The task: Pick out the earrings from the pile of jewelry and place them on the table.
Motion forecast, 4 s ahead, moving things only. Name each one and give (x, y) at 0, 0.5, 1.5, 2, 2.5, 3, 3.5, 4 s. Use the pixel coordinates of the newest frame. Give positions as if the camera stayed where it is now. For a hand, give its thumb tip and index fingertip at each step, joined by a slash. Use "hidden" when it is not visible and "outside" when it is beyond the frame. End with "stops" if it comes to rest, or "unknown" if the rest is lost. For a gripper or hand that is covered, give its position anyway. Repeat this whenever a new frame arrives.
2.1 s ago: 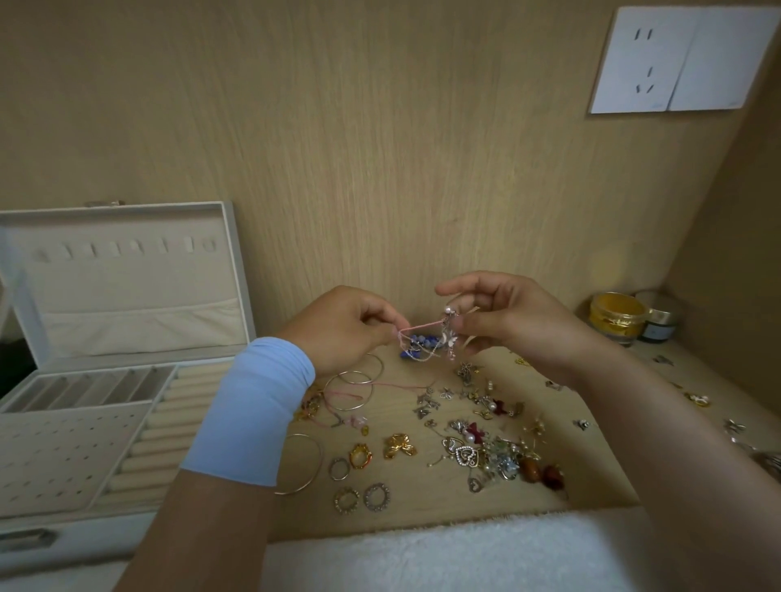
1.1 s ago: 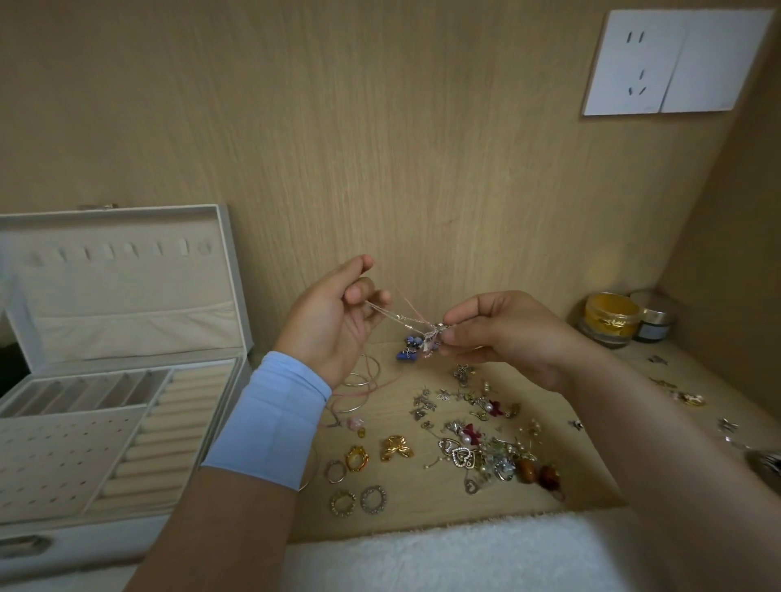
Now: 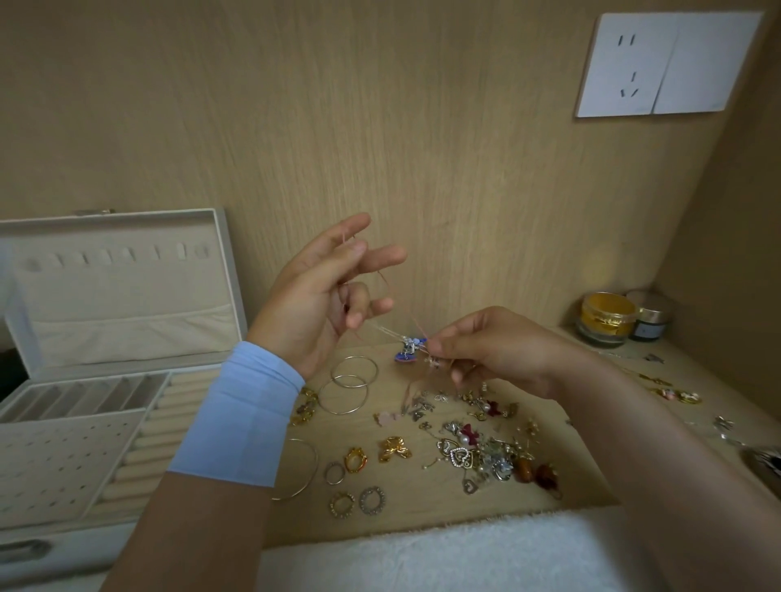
pink cord necklace tangled with silver chain: (423, 353) (432, 354) (435, 341) (427, 339) (431, 508) (433, 553) stops
gold butterfly ring: (393, 449) (393, 449) (393, 449) (393, 449) (393, 451) (392, 453) (395, 409) (380, 387)
left hand: (362, 244)/(376, 225) (332, 246)/(328, 277) (392, 342)/(388, 319) (419, 338)/(419, 349) (414, 508)/(416, 511) (360, 439)/(371, 431) (382, 427)/(372, 394) (380, 395)/(375, 394)
right hand: (429, 350)/(427, 358) (436, 357)/(432, 359) (430, 350)/(410, 335) (422, 345)/(417, 330) (450, 533)/(433, 506) (408, 433)/(389, 432) (410, 410)/(406, 416) (384, 381)/(379, 397)

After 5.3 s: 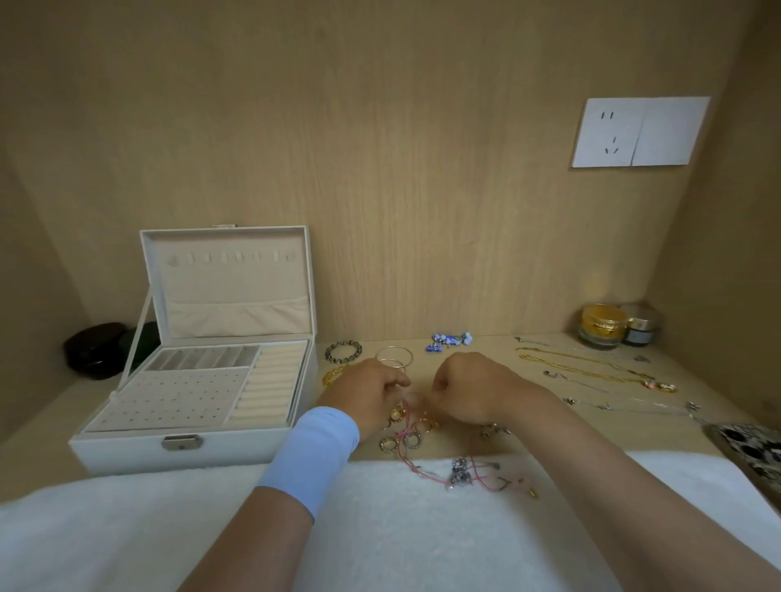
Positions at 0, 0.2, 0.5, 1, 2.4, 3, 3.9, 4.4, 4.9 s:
pile of assorted earrings: (493, 430) (493, 430) (493, 430) (493, 430) (493, 430) (495, 392) (490, 389) (490, 381) (479, 379)
left hand: (398, 389)/(409, 382) (394, 386)/(407, 384) (396, 383)/(404, 376) (438, 365)/(438, 365) (465, 443)/(469, 448) (483, 409)/(482, 395) (486, 380)/(475, 353) (496, 408)/(483, 354) (472, 391)/(476, 392)
right hand: (421, 392)/(454, 409) (423, 394)/(423, 400) (422, 388)/(438, 400) (443, 326)/(443, 339) (513, 423)/(507, 426) (519, 417)/(517, 400) (513, 356)/(495, 350) (536, 397)/(524, 389) (506, 396)/(501, 403)

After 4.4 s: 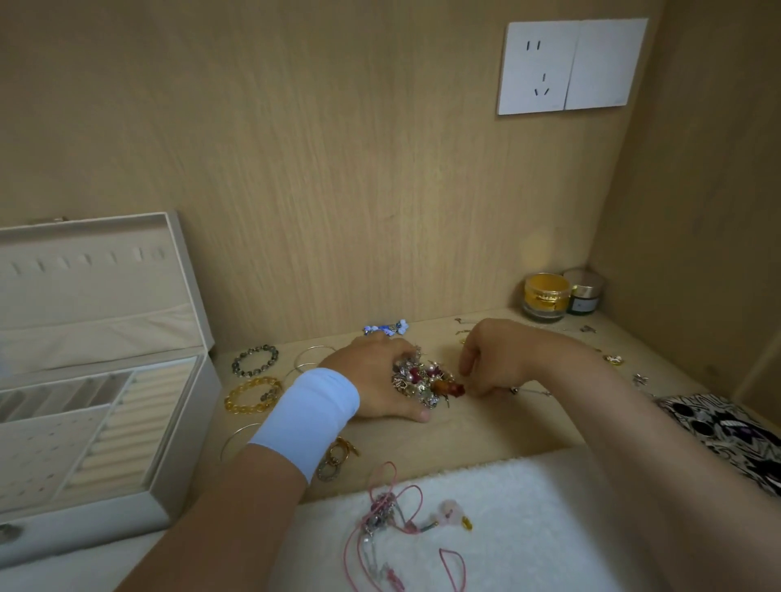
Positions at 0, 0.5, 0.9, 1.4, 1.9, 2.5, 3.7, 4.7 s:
pink cord necklace tangled with silver chain: (384, 515) (384, 515) (394, 512) (387, 507) (374, 528) (378, 530) (390, 525) (405, 473)
pile of assorted earrings: (425, 378) (409, 379) stops
left hand: (431, 411)/(416, 346) (392, 404)/(397, 405) (381, 529)/(389, 505) (355, 505)/(365, 510) (306, 575)/(315, 542) (383, 520)/(386, 489) outside (370, 465)/(377, 488)
right hand: (475, 392)/(463, 382) (434, 404)/(429, 412) (419, 516)/(422, 510) (508, 554)/(487, 538) (425, 526)/(405, 509) (412, 489)/(415, 502) (408, 457)/(403, 455) (401, 443)/(415, 476)

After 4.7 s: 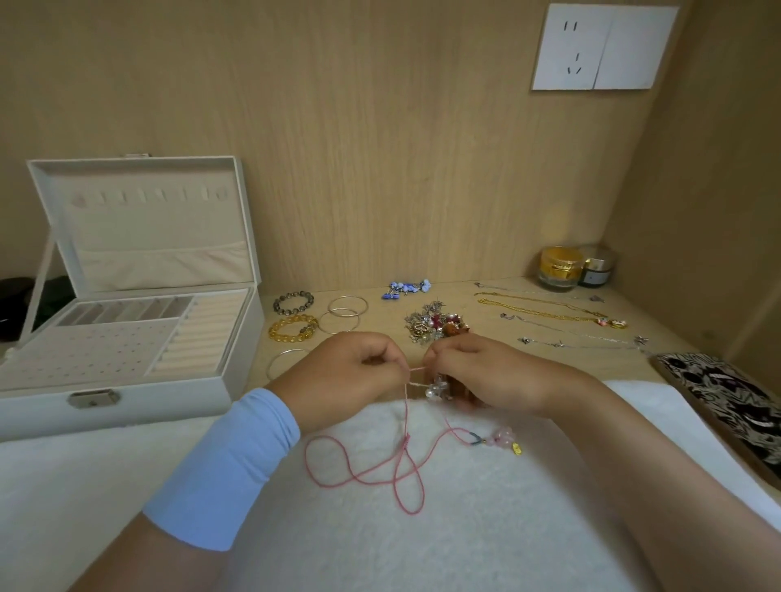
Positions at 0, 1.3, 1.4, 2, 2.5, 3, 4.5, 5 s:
pink cord necklace tangled with silver chain: (427, 393) (413, 415) (413, 415) (441, 406) (446, 412) (446, 409) (421, 390) (424, 382)
left hand: (403, 372)/(410, 385) (372, 378)/(390, 379) (373, 377)/(391, 378) (361, 336)/(337, 376) (402, 430)/(387, 444) (408, 447)/(408, 452) (389, 359)/(398, 369) (407, 357)/(404, 364)
right hand: (429, 360)/(441, 382) (400, 370)/(399, 376) (410, 358)/(401, 362) (437, 349)/(419, 337) (451, 361)/(436, 371) (445, 386)/(460, 397) (424, 382)/(425, 385) (413, 359)/(415, 368)

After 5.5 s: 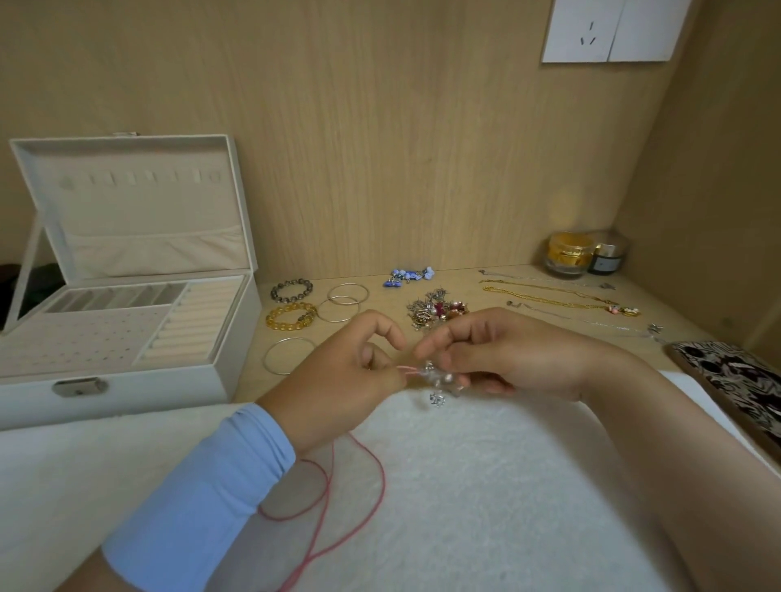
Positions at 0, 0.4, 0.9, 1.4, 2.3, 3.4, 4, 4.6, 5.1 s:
pink cord necklace tangled with silver chain: (433, 380) (418, 390) (413, 381) (406, 372) (399, 376) (400, 360) (406, 359) (400, 354) (394, 357)
left hand: (409, 374)/(405, 349) (410, 389)/(411, 388) (408, 358)/(420, 381) (402, 355)/(407, 368) (403, 354)/(400, 364) (396, 337)/(399, 348) (400, 343)/(402, 349) (384, 343)/(392, 354) (393, 328)/(400, 344)
right hand: (440, 364)/(416, 362) (436, 376)/(425, 370) (420, 389)/(425, 376) (406, 375)/(415, 368) (412, 362)/(408, 362) (418, 337)/(420, 346) (408, 341)/(418, 365) (414, 335)/(417, 356) (415, 330)/(428, 355)

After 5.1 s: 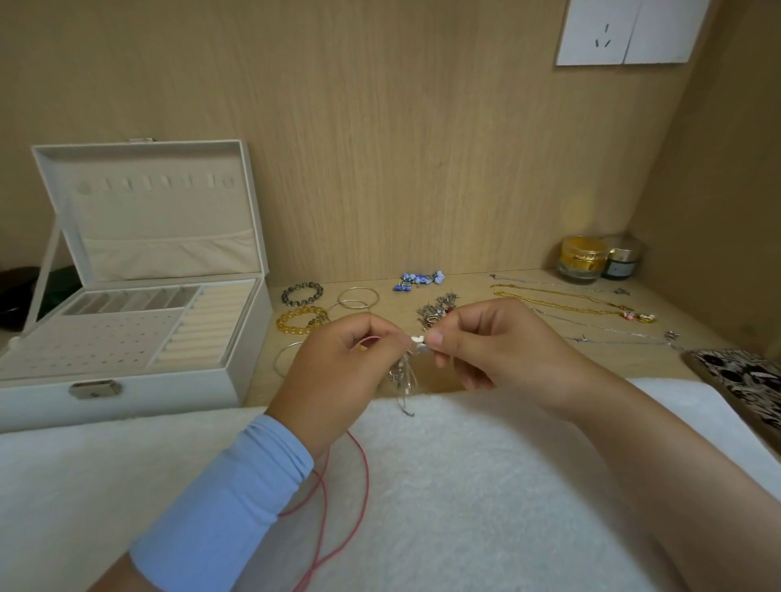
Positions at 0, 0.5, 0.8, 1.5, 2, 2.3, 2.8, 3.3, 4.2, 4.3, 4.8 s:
pink cord necklace tangled with silver chain: (405, 363) (404, 361) (403, 367) (416, 363) (409, 369) (403, 403) (414, 383) (415, 371) (415, 367) (419, 369) (421, 392)
left hand: (404, 333)/(412, 350) (401, 327)/(409, 345) (403, 338)/(407, 365) (403, 336)/(411, 354) (406, 354)/(413, 363) (406, 387)/(411, 390) (409, 364)/(414, 370) (406, 348)/(411, 356) (392, 343)/(402, 358) (396, 346)/(413, 361) (409, 366)/(417, 390)
right hand: (427, 336)/(440, 361) (424, 349)/(425, 357) (433, 335)/(431, 343) (443, 332)/(422, 319) (449, 345)/(428, 331) (441, 383)/(421, 391) (427, 385)/(421, 374) (422, 376)/(408, 359) (431, 353)/(429, 364) (435, 355)/(431, 363) (417, 392)/(402, 373)

